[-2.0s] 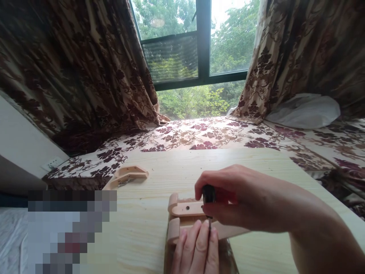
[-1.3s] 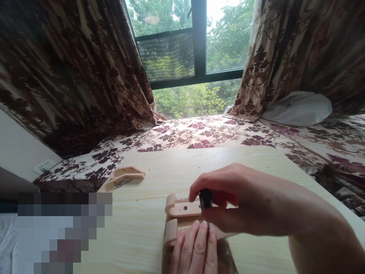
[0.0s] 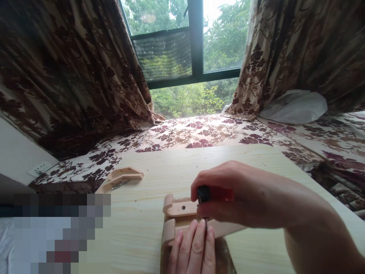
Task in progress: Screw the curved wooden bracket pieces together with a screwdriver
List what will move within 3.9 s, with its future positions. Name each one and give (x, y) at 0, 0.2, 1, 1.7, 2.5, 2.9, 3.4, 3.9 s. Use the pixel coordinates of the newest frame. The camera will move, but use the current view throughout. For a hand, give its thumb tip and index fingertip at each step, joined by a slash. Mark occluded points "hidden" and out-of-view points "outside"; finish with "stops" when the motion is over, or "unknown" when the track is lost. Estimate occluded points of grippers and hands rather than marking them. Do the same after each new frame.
black and red screwdriver: (204, 199) (201, 195) (204, 183) (202, 182) (201, 181) (201, 181) (200, 184) (201, 181)
wooden bracket assembly: (195, 226) (195, 226) (195, 207) stops
left hand: (203, 253)/(213, 230) (200, 251)/(211, 230) (218, 246)/(207, 211) (224, 249)/(208, 212) stops
right hand: (200, 219)/(204, 213) (196, 210)/(202, 206) (198, 188)/(207, 190) (196, 189)/(206, 190) (197, 190)/(204, 186) (197, 189)/(197, 185) (198, 190)/(196, 188) (196, 187)/(208, 187)

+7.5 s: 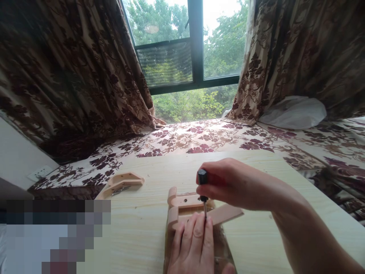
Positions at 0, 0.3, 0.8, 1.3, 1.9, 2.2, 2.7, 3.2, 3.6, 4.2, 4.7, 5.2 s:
right hand: (201, 194)/(215, 193) (202, 199)/(211, 197) (202, 193)/(217, 192) (200, 198)/(207, 195) (199, 198)/(209, 198) (200, 198)/(207, 198) (198, 198)/(211, 199) (199, 194)/(215, 194) (200, 195)/(208, 195) (199, 195)/(202, 192) (199, 199)/(201, 197) (201, 199)/(203, 198)

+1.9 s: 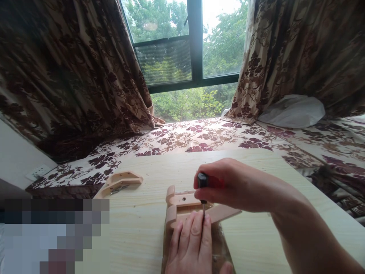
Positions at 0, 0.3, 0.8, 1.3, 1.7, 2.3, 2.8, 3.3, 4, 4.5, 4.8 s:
right hand: (197, 197)/(207, 196) (198, 197)/(205, 197) (196, 197)/(209, 198) (197, 193)/(213, 193) (198, 194)/(206, 193) (197, 194)/(200, 191) (197, 197)/(199, 196) (199, 198)/(201, 197) (192, 196)/(202, 196) (197, 195)/(203, 194) (194, 193)/(205, 192)

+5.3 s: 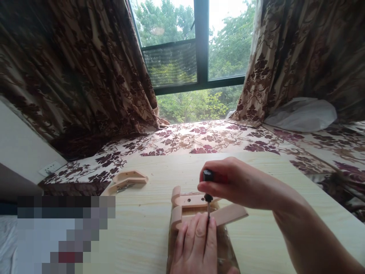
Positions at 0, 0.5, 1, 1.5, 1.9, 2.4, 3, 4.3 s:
right hand: (201, 190)/(211, 193) (203, 197)/(211, 196) (203, 196)/(212, 196) (202, 198)/(213, 199) (205, 201)/(208, 199) (203, 199)/(212, 200) (204, 194)/(213, 195) (203, 195)/(213, 195)

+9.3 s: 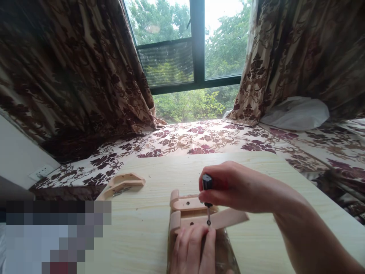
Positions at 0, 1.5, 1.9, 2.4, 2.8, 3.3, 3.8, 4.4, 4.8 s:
black and red screwdriver: (208, 192) (206, 194) (208, 192) (210, 191) (212, 191) (209, 193) (209, 192) (211, 201) (208, 193)
right hand: (202, 199)/(211, 198) (200, 203)/(210, 203) (201, 197)/(209, 198) (204, 190)/(209, 194) (208, 191)/(204, 190) (205, 193)/(203, 191) (204, 195)/(204, 191) (208, 208)/(200, 202) (202, 192)/(201, 192)

